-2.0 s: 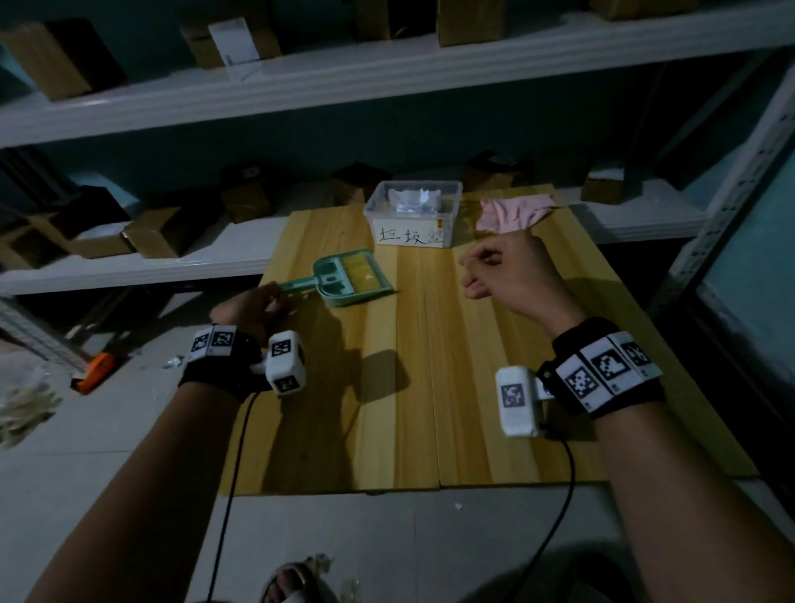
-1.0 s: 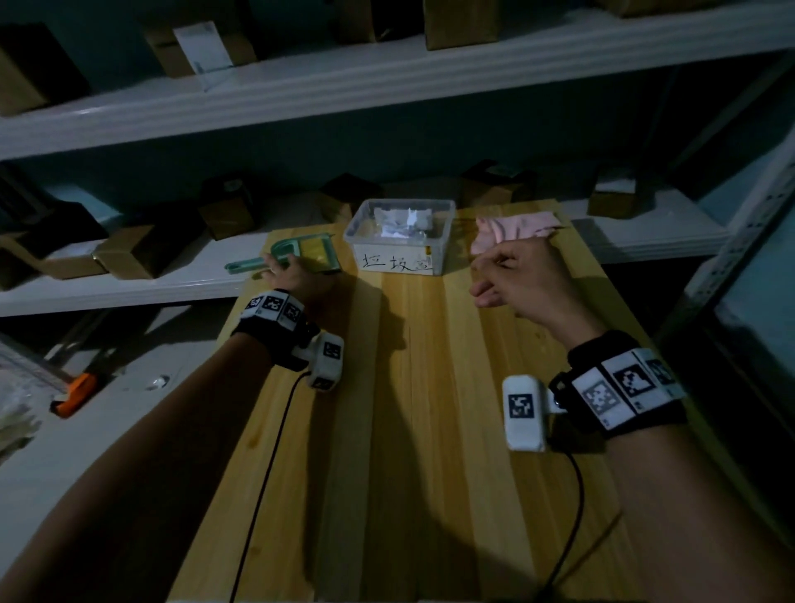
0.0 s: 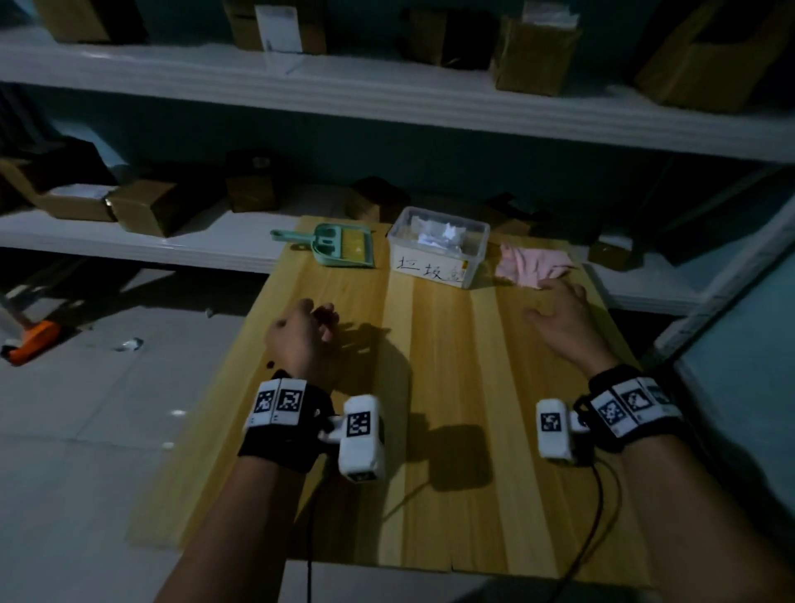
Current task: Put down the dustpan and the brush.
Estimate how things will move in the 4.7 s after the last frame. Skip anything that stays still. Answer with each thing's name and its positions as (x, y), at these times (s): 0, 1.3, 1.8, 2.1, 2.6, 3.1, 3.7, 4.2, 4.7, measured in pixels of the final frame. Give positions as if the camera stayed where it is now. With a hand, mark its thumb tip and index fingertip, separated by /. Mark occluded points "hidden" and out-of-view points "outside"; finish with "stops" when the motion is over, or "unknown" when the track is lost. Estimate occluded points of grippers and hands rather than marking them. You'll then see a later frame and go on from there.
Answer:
pink cloth: (533, 265) (546, 249) (511, 253) (512, 258) (507, 259) (510, 255) (574, 281) (534, 273) (514, 273)
left hand: (308, 304)/(314, 308) (339, 314)/(347, 318) (356, 324)/(365, 326) (355, 328)/(359, 329) (356, 326)/(362, 326) (353, 324)/(358, 325) (353, 329)/(359, 330) (337, 331)/(345, 330) (336, 334)/(346, 330)
right hand: (529, 305)/(538, 281) (514, 264)/(530, 255) (477, 279)/(478, 258) (467, 300)/(481, 257) (439, 281)/(471, 262) (464, 273)/(479, 260) (534, 285)/(578, 278) (488, 294)/(498, 274) (479, 295)/(486, 272)

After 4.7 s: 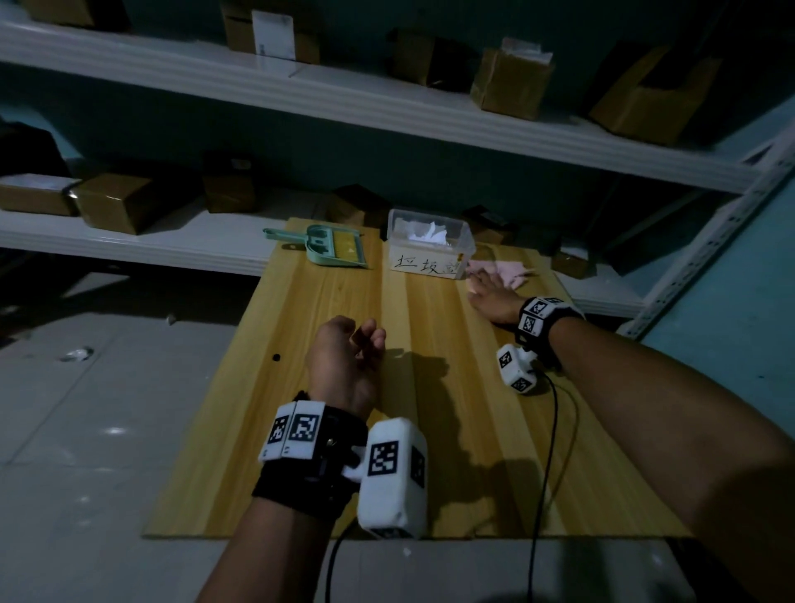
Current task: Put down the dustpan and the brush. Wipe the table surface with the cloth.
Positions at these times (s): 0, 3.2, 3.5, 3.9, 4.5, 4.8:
pink cloth: (499, 274) (296, 281) (340, 295) (417, 305) (502, 312) (560, 322)
left hand: (357, 320)/(361, 318) (212, 312)/(222, 308) (232, 315)/(243, 313) (258, 320)/(270, 318) (286, 319)/(298, 317) (302, 315)/(317, 314)
right hand: (469, 293)/(473, 273) (263, 305)/(281, 277) (307, 314)/(322, 288) (389, 320)/(400, 295) (469, 319)/(482, 300) (529, 325)/(547, 313)

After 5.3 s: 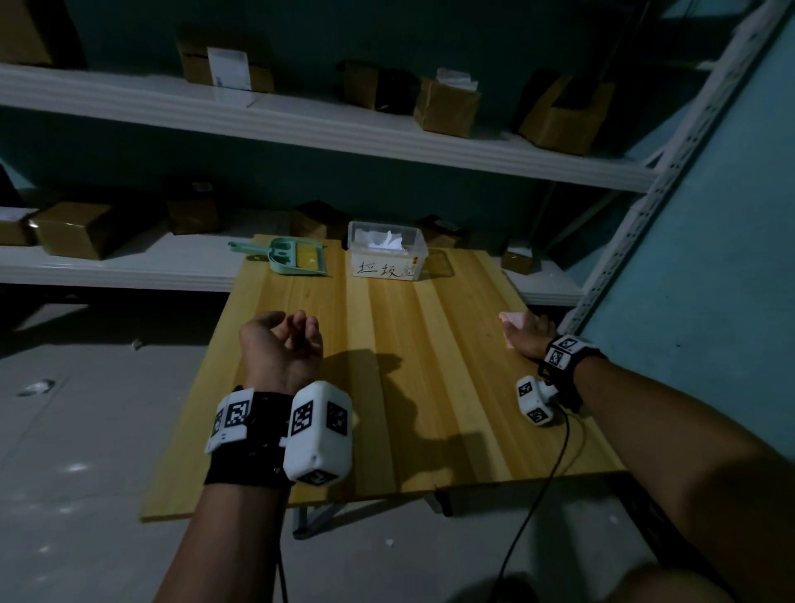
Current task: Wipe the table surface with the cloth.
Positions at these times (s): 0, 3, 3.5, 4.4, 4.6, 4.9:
pink cloth: (513, 323) (287, 333) (387, 339) (503, 341) (524, 343) (532, 351)
left hand: (289, 312)/(300, 311) (194, 319)/(204, 318) (254, 324)/(267, 321) (278, 324)/(289, 321) stops
right hand: (500, 319)/(528, 315) (259, 392)/(256, 343) (369, 363)/(371, 334) (480, 353)/(487, 334) (498, 353)/(507, 334) (523, 360)/(534, 343)

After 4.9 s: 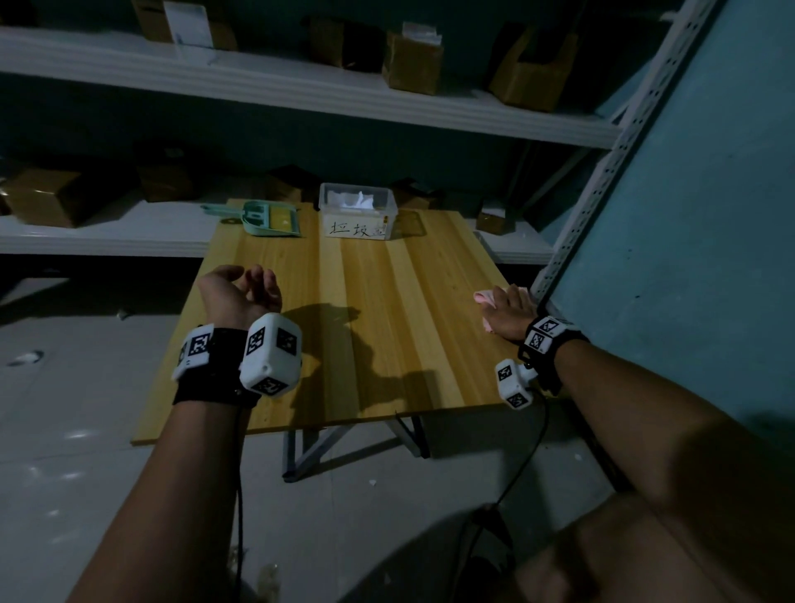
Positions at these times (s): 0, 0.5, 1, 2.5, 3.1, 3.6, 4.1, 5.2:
pink cloth: (492, 298) (492, 304) (486, 308) (225, 303) (277, 314) (320, 323) (435, 327) (529, 349)
left hand: (247, 270)/(257, 268) (247, 271)/(256, 269) (235, 272)/(247, 271) (82, 280)/(93, 278) unknown
right hand: (483, 306)/(495, 292) (484, 313)/(502, 298) (459, 319)/(478, 301) (173, 364)/(196, 318) unknown

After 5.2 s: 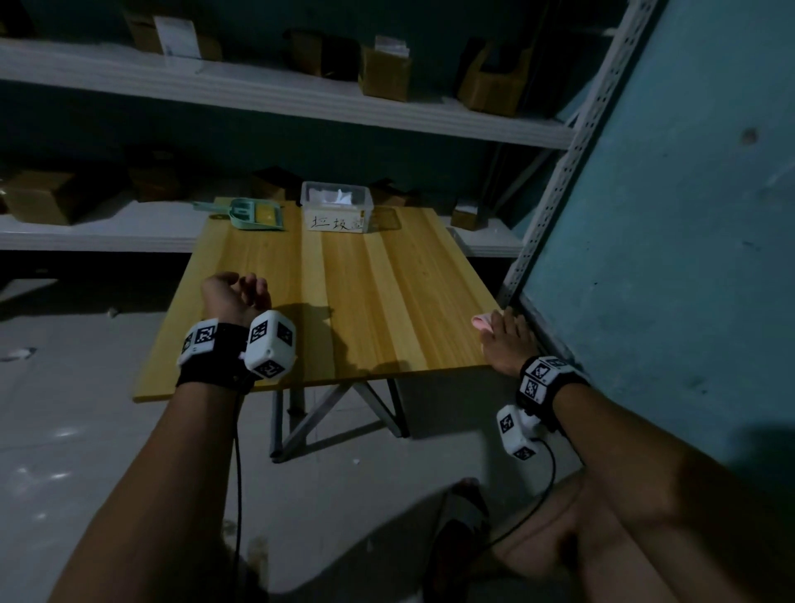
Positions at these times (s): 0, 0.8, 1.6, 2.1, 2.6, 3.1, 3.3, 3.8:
pink cloth: (487, 322) (400, 318) (202, 311) (167, 316) (219, 329) (313, 336) (349, 336) (463, 329)
left hand: (242, 279)/(248, 277) (188, 279)/(199, 279) (59, 283)/(69, 283) (60, 283)/(72, 280) (138, 292)/(142, 293) (177, 299)/(187, 298) (201, 297)/(209, 299) (224, 283)/(239, 286)
right hand: (485, 329)/(496, 316) (378, 337)/(388, 312) (160, 366)/(166, 325) (141, 391)/(146, 342) (213, 393)/(202, 363) (299, 371)/(293, 334) (336, 367)/(331, 331) (451, 346)/(449, 323)

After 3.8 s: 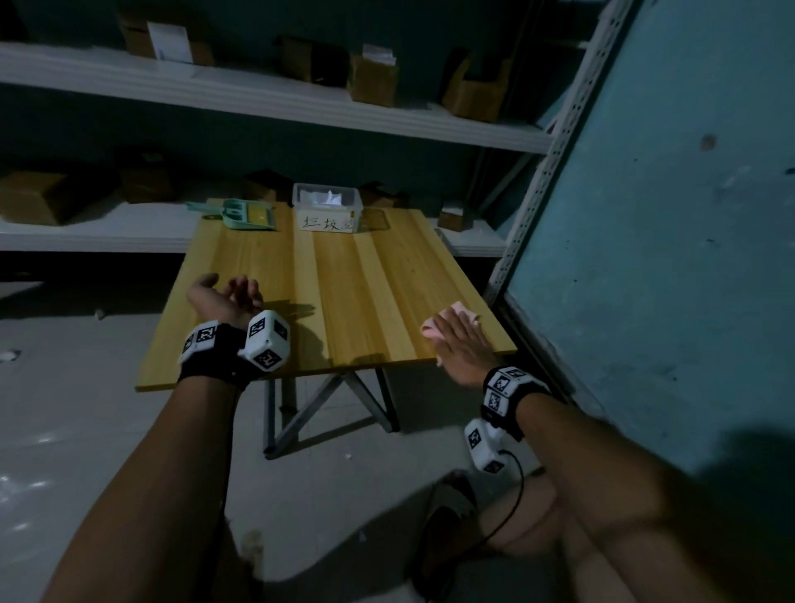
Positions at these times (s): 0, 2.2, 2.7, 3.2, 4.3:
pink cloth: (450, 321) hidden hidden (218, 285) (415, 281)
left hand: (224, 277)/(238, 280) (114, 256)/(139, 257) unknown

